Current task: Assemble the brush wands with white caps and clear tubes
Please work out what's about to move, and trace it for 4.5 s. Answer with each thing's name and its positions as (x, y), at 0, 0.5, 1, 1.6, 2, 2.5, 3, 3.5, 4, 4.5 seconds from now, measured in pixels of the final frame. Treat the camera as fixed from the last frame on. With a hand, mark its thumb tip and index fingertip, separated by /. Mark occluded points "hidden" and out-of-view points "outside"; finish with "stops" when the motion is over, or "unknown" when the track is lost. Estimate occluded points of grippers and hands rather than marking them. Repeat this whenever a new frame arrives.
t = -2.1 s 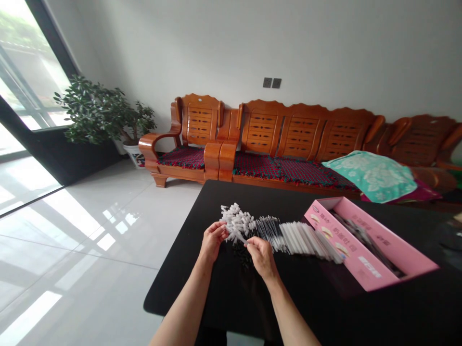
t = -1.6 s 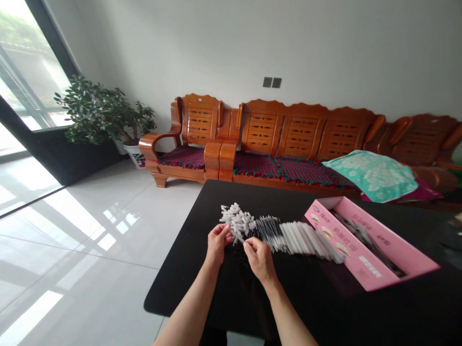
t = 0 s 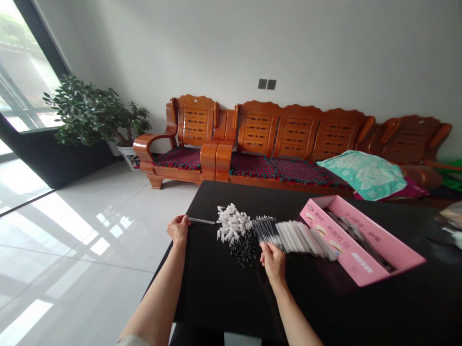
clear tube: hidden hidden hidden hidden (272, 244) (274, 245) (274, 245) (273, 241) (277, 221) (276, 222)
thin dark wand: hidden hidden hidden hidden hidden hidden hidden (244, 228) (249, 235) (252, 236)
left hand: (186, 216)/(187, 216) (185, 219)/(185, 217) (211, 231)/(213, 228) (214, 233)/(217, 230) (239, 230)/(241, 232) (267, 232)/(260, 231) (256, 231)/(256, 230) (240, 232)/(242, 235) (239, 245)/(241, 247) (242, 245)/(244, 247)
right hand: (263, 242)/(260, 252) (280, 237)/(278, 239) (295, 238)/(298, 240) unknown

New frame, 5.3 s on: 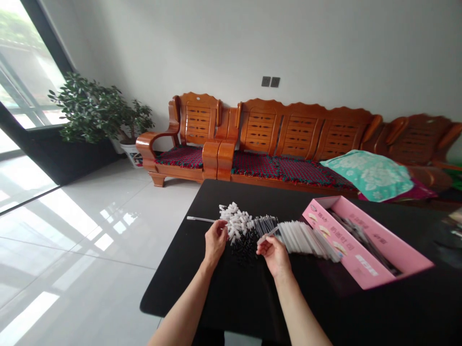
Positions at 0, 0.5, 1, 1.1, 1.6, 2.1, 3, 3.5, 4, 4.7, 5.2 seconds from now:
clear tube: (269, 235) (266, 238) (265, 239) (265, 240) (262, 229) stops
left hand: (228, 227)/(229, 225) (238, 245)/(241, 242) (237, 235)/(237, 237) (237, 235)/(239, 235) (241, 237)/(241, 239) (241, 237)/(241, 239) (244, 237)/(242, 239) (243, 236)/(244, 245) (244, 234)/(245, 244) (245, 236)/(244, 237) (243, 234)/(243, 241)
right hand: (266, 238)/(265, 237) (264, 243)/(263, 242) (263, 243)/(262, 243) (263, 242)/(262, 242) (257, 232)/(256, 233) stops

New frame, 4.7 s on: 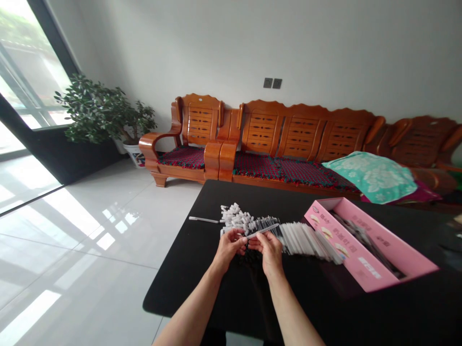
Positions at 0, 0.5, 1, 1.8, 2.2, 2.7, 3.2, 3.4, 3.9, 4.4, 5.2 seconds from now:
clear tube: (263, 231) (262, 231) (262, 231) (262, 232) (262, 232) (263, 236) (266, 235) (265, 237) (248, 239) (240, 239) (239, 239)
white cap: hidden hidden hidden hidden hidden hidden hidden (222, 230) (218, 221) (223, 223) (228, 227)
left hand: (247, 237)/(246, 237) (245, 235)/(245, 242) (245, 234)/(246, 246) (246, 237)/(245, 246) (248, 238)/(245, 247) (250, 247)/(248, 252) (224, 230)/(225, 229) (223, 231)/(223, 230) (220, 221)/(220, 220) (226, 223)/(226, 222) (230, 224)/(230, 224)
right hand: (257, 232)/(256, 235) (256, 232)/(256, 235) (256, 233)/(256, 235) (255, 232)/(255, 236) (256, 233)/(255, 237) (257, 236)/(257, 241) (263, 239)/(262, 245) (263, 240)/(262, 246) (252, 243)/(249, 248) (243, 245)/(239, 249) (241, 242)/(240, 251)

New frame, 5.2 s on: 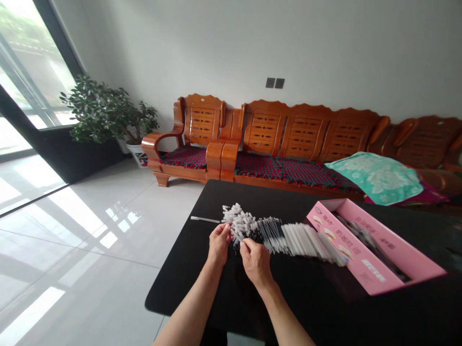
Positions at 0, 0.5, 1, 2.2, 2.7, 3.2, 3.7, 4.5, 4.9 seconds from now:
clear tube: (240, 239) (236, 237) (203, 221) stops
left hand: (232, 224)/(232, 225) (228, 224)/(228, 223) (188, 218)/(188, 218) (203, 229)/(203, 223) (208, 231)/(211, 228) stops
right hand: (243, 242)/(241, 251) (240, 240)/(238, 247) (261, 243)/(262, 257) (276, 240)/(273, 244) (298, 242)/(301, 244) (297, 240)/(299, 242) (294, 238)/(295, 242) (270, 245)/(270, 241) (268, 246)/(267, 251)

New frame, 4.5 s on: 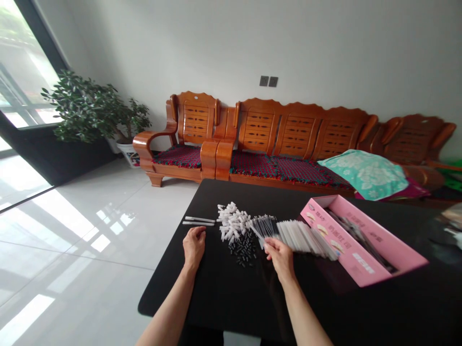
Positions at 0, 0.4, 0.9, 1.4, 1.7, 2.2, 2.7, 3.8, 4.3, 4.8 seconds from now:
clear tube: (259, 235) (260, 236) (271, 233) (271, 233) (271, 233) (270, 216) (269, 213) (253, 226) (268, 231) (268, 229)
left hand: (203, 231)/(207, 229) (205, 230)/(207, 227) (260, 235)/(262, 232) (262, 234)/(263, 231) (256, 230)/(257, 224) (236, 235)/(242, 232) (237, 239)/(243, 236) (224, 216)/(233, 209) (231, 243)/(234, 242) (231, 248)/(236, 250)
right hand: (265, 243)/(265, 239) (263, 244)/(262, 249) (273, 239)/(270, 247) (272, 240)/(268, 246) (272, 240)/(269, 246) (268, 219)/(267, 220) (264, 215)/(263, 217) (248, 227)/(248, 230) (267, 229)/(267, 231) (266, 229)/(266, 230)

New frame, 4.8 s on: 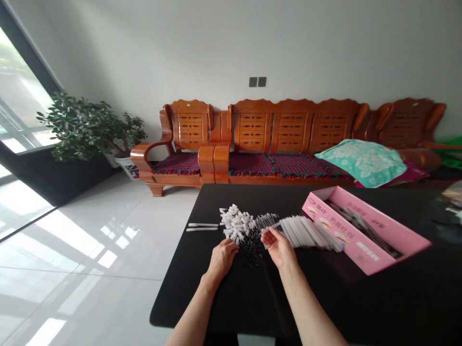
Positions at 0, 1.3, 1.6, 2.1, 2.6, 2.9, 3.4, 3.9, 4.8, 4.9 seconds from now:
clear tube: (271, 228) (262, 224) stops
left hand: (237, 250)/(241, 251) (240, 237)/(241, 232) (242, 237)/(242, 234) (245, 234)/(243, 233) (246, 231)/(245, 235) (248, 231)/(246, 236) (245, 230)/(246, 239) (248, 232)/(247, 240) (250, 234)/(247, 236) (246, 231)/(248, 236)
right hand: (268, 228)/(269, 228) (257, 225)/(256, 228) stops

